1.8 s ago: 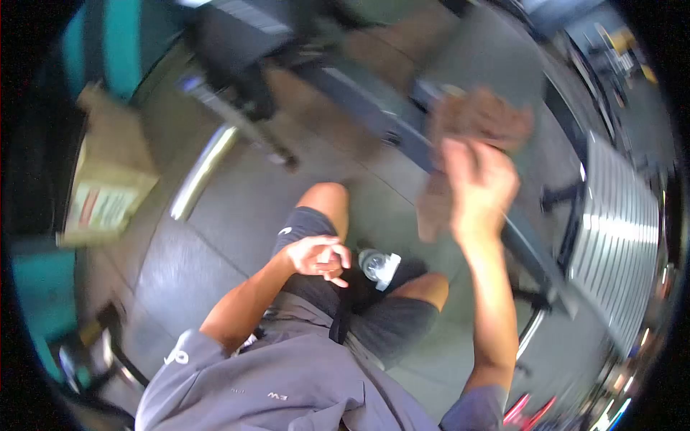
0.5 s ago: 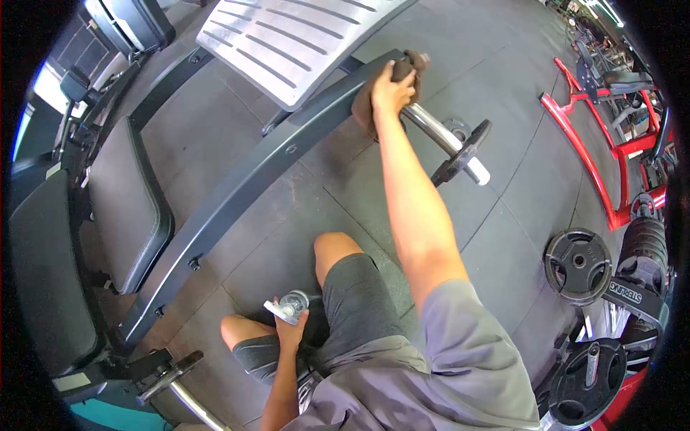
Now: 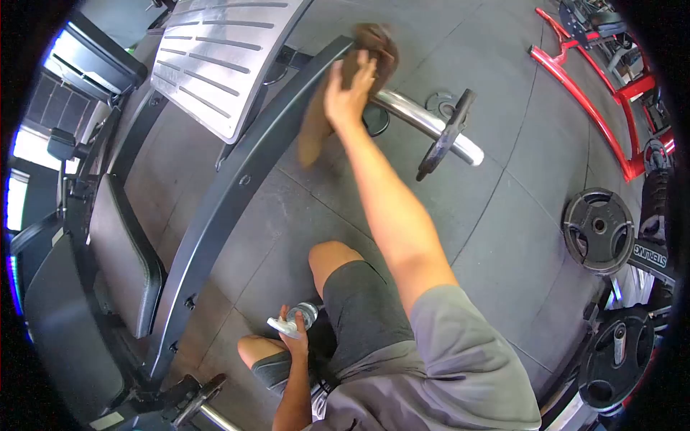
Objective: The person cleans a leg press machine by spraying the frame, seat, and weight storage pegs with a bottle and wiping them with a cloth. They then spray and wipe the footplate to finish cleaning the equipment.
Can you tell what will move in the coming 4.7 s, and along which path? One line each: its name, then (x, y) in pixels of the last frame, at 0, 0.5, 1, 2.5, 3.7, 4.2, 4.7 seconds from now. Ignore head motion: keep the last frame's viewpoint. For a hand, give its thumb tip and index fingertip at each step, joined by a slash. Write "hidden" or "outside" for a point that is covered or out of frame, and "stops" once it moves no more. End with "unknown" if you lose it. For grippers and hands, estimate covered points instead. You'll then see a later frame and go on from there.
brown cleaning cloth: (351, 75) (331, 179) (359, 149) (364, 125) (336, 136) (365, 126) (342, 125)
clear spray bottle with white nozzle: (294, 321) (297, 321) (295, 260) (343, 151) (307, 154) (319, 163) (318, 165)
left hand: (298, 314)/(281, 308) (298, 313)/(276, 309) (302, 257)/(294, 246) (345, 146)/(343, 139) (325, 159)/(319, 150) stops
right hand: (324, 72)/(361, 51) (362, 152)/(357, 146) (369, 140)/(369, 136) (382, 108)/(373, 105) (340, 135)/(343, 121) (379, 103)/(378, 108) (341, 141)/(343, 121)

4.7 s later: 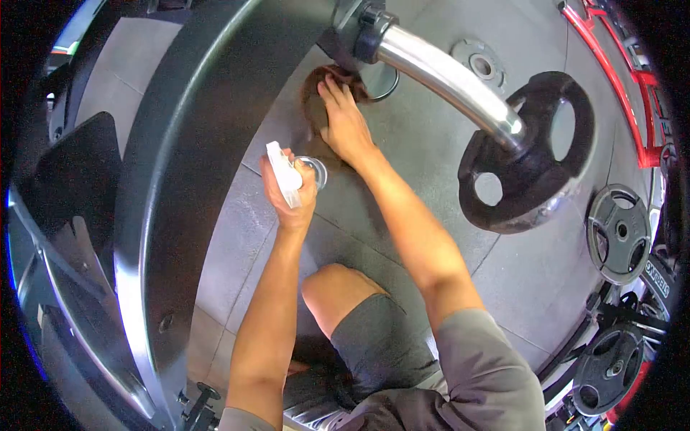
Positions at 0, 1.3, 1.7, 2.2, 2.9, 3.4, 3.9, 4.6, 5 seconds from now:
brown cleaning cloth: (327, 95) hidden hidden (390, 99) (174, 250) outside hidden hidden hidden
clear spray bottle with white nozzle: (293, 175) (188, 427) (180, 426) outside outside hidden hidden hidden hidden
left hand: (295, 162)/(283, 151) (199, 428)/(161, 393) outside/(159, 392) (204, 429)/(148, 405) outside unknown
right hand: (327, 121)/(329, 87) outside outside outside (147, 212)/(145, 111) outside/(282, 395) unknown

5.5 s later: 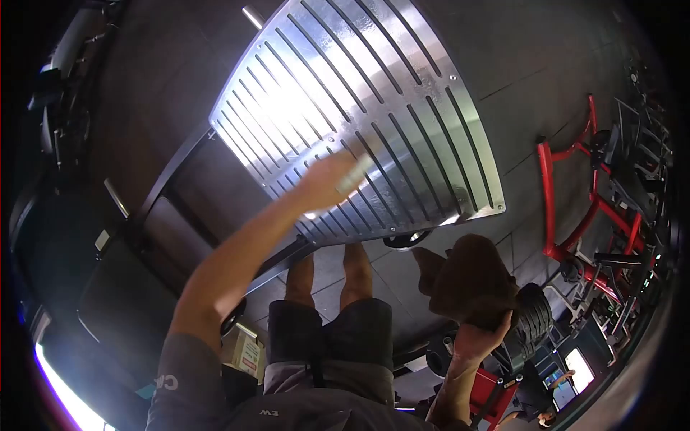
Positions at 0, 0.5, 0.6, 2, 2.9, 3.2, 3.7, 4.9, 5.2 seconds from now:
brown cleaning cloth: (470, 282) (462, 193) (460, 182) (374, 31) (463, 192) (392, 113) (334, 26) (368, 110) (427, 167)
clear spray bottle with white nozzle: (343, 183) (339, 287) (326, 292) (281, 301) (307, 312) (307, 311) (285, 307) (299, 291) (354, 254)
left hand: (360, 180)/(353, 171) (350, 290)/(351, 276) (335, 293)/(335, 279) (289, 293)/(284, 288) (313, 303)/(309, 298) (311, 302)/(307, 296) (290, 298)/(287, 292) (314, 281)/(311, 271) (363, 250)/(357, 243)
right hand: (512, 316)/(508, 291) (437, 220)/(465, 186) (433, 207)/(460, 172) (350, 46)/outside (440, 221)/(454, 188) (376, 141)/(373, 96) (260, 55)/(257, 20) (311, 130)/(287, 94) (408, 184)/(404, 157)

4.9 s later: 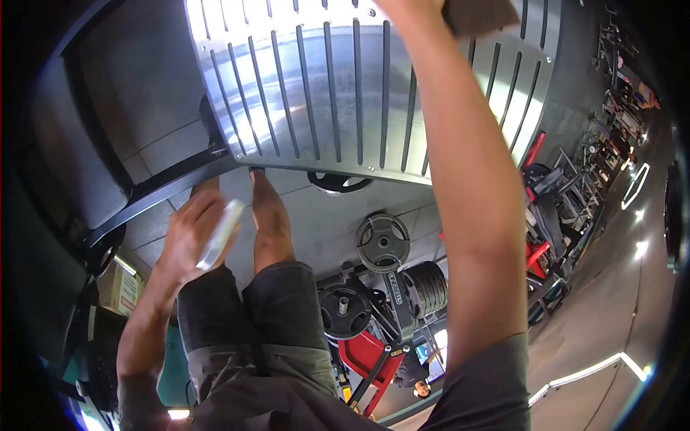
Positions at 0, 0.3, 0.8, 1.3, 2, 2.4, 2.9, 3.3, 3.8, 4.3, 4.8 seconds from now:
brown cleaning cloth: (474, 15) (481, 116) (488, 122) (486, 125) (338, 16) hidden (317, 142) outside (226, 63) outside (230, 151)
clear spray bottle with white nozzle: (218, 237) (310, 189) (242, 26) (189, 51) (200, 263) (166, 248) (150, 269) (153, 269) (144, 276) (155, 277) (161, 290)
left hand: (245, 222)/(244, 204) (328, 187)/(319, 174) (307, 6)/outside (228, 29)/(221, 18) (212, 255)/(205, 240) (178, 239)/(170, 226) (158, 258)/(150, 249) (161, 258)/(153, 250) (150, 263)/(144, 258) (162, 265)/(154, 259) (166, 278)/(161, 273)
right hand: outside (437, 122)/(465, 90) (442, 135)/(482, 105) (449, 132)/(484, 103) (315, 51)/outside unknown

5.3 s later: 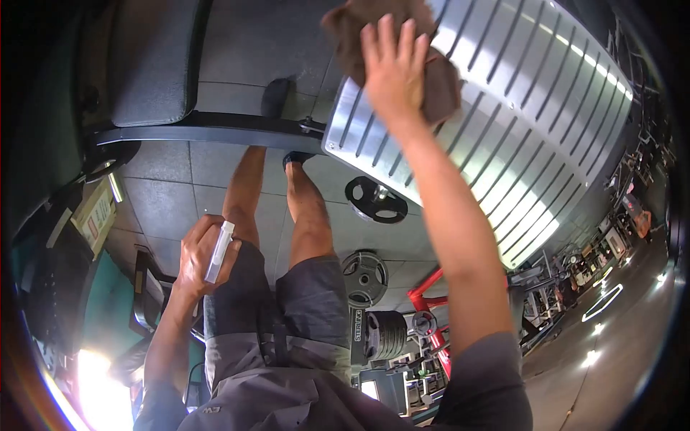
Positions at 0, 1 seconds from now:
brown cleaning cloth: (394, 54) (517, 234)
clear spray bottle with white nozzle: (219, 252) (279, 277)
left hand: (231, 243)/(228, 235) (294, 267)/(297, 260)
right hand: (372, 62)/(368, 32) (518, 261)/(540, 268)

